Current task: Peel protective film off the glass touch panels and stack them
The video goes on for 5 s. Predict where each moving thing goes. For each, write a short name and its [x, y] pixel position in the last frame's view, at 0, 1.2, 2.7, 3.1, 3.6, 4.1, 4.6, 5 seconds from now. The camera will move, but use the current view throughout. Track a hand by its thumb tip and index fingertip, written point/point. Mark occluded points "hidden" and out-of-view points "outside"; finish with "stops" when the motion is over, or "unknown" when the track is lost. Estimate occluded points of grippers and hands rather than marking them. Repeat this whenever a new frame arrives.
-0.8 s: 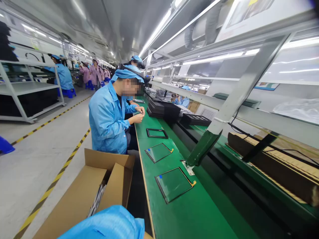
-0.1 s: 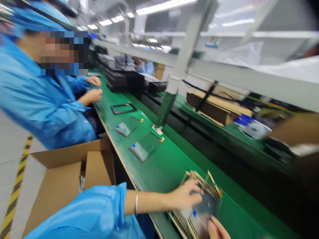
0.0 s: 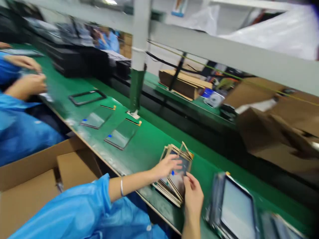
glass touch panel: [178, 171] [166, 192] [151, 203] [152, 205] [159, 205] [171, 161] [182, 181] [178, 177]
left hand: [181, 163]/[181, 158] [164, 190]/[170, 190] [161, 201]/[163, 206] [160, 207]/[163, 213] [168, 205]/[170, 206] [168, 164]/[174, 157] [177, 178]/[185, 171] [173, 183]/[181, 168]
right hand: [187, 179]/[187, 176] [202, 185]/[194, 191] [196, 202]/[194, 196] [189, 202]/[185, 205] [200, 217]/[193, 222] outside [195, 228]/[194, 229] [192, 223]/[191, 225]

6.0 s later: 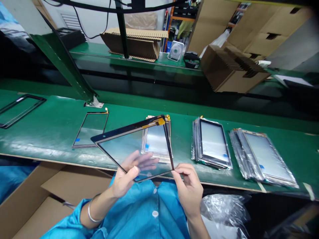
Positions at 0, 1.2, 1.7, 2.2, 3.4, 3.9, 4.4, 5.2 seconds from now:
glass touch panel: [140, 149] [156, 162] [150, 154] [149, 151] [141, 151] [73, 126] [46, 130] [48, 130]
left hand: [136, 168]/[136, 152] [138, 149]/[154, 146] [141, 148]/[152, 143] [145, 157]/[146, 143] [140, 169]/[138, 152] [70, 130]/[59, 121] [58, 121]/[53, 115] [148, 139]/[149, 131]
right hand: [174, 171]/[175, 174] [223, 123]/[226, 129] [158, 175]/[153, 179] [203, 169]/[205, 168] [175, 170]/[175, 173] unknown

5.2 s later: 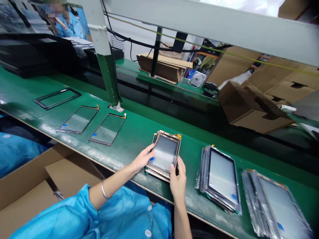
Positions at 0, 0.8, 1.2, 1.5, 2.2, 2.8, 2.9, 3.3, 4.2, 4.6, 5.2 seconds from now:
glass touch panel: [165, 153] [160, 184] [152, 182] [145, 192] [144, 194] [142, 192] [142, 192] [142, 192] [144, 192] [145, 192] [151, 145]
beige backing paper strip: hidden [140, 206] [131, 202] [119, 203] [113, 201] hidden hidden hidden hidden hidden [144, 169]
left hand: [157, 151]/[159, 144] [157, 170]/[161, 168] [153, 176]/[160, 170] [151, 187]/[158, 184] [148, 182]/[154, 184] [147, 190]/[154, 190] [147, 189]/[154, 189] [147, 190]/[154, 190] [150, 191]/[156, 189] [149, 192]/[157, 191] [149, 148]/[151, 137]
right hand: [172, 164]/[177, 156] [199, 165]/[186, 177] [187, 171]/[182, 182] [177, 169]/[174, 170] [190, 181]/[187, 183] [175, 172]/[173, 180] [176, 172]/[172, 179] [177, 176]/[175, 181] [175, 177]/[173, 175] [178, 178]/[176, 183] outside

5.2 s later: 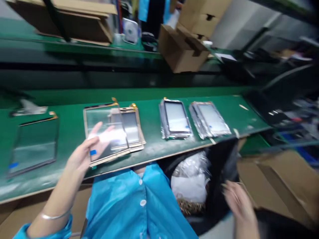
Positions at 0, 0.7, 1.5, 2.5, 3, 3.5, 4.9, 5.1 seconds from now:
glass touch panel: [106, 133] [122, 140] [128, 150] [103, 133] [88, 143] [82, 135] stops
beige backing paper strip: [110, 159] [129, 169] [206, 104] hidden hidden hidden hidden hidden
left hand: [101, 138]/[101, 125] [110, 149]/[112, 133] [117, 157]/[119, 141] [98, 141]/[93, 129] [76, 148]/[65, 133] [74, 135]/[57, 124] [169, 115]/[167, 116] [168, 115]/[166, 116]
right hand: [227, 175]/[221, 179] [149, 158]/[148, 159] [191, 124]/[181, 121] unknown

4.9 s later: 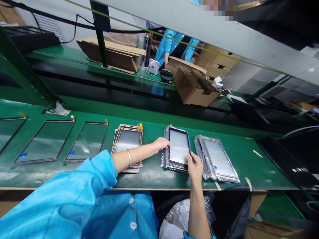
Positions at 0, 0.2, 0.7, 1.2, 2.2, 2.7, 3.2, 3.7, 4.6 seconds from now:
glass touch panel: [178, 147] [178, 148] [177, 148] [176, 148] [161, 146] [145, 142] [142, 146] [149, 154] [130, 150]
clear plastic film sleeve: [178, 147] [178, 148] [177, 148] [176, 148] [162, 146] [147, 142] [143, 144] [154, 150] [132, 148]
left hand: [172, 142]/[171, 143] [171, 142]/[170, 142] [170, 140]/[169, 141] [173, 135]/[172, 136] [155, 132]/[164, 136] [139, 129]/[150, 130] [144, 141]/[146, 132] [144, 184]/[142, 152] [115, 143]/[133, 141]
right hand: [189, 155]/[188, 152] [188, 156]/[188, 153] [186, 156]/[188, 151] [185, 155]/[185, 150] [157, 171]/[153, 159] [147, 169]/[138, 159] [144, 165]/[139, 161] [155, 163]/[153, 150] [129, 183]/[119, 180]

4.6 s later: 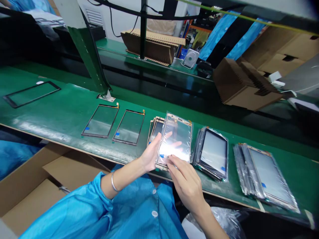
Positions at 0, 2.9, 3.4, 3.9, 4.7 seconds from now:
glass touch panel: [175, 141] [161, 130] [162, 133] stops
clear plastic film sleeve: [176, 140] hidden [219, 217] hidden hidden
left hand: [161, 132]/[173, 133] [161, 128]/[159, 120] [196, 152]/[199, 147] [203, 149]/[199, 147] [211, 145]/[208, 144]

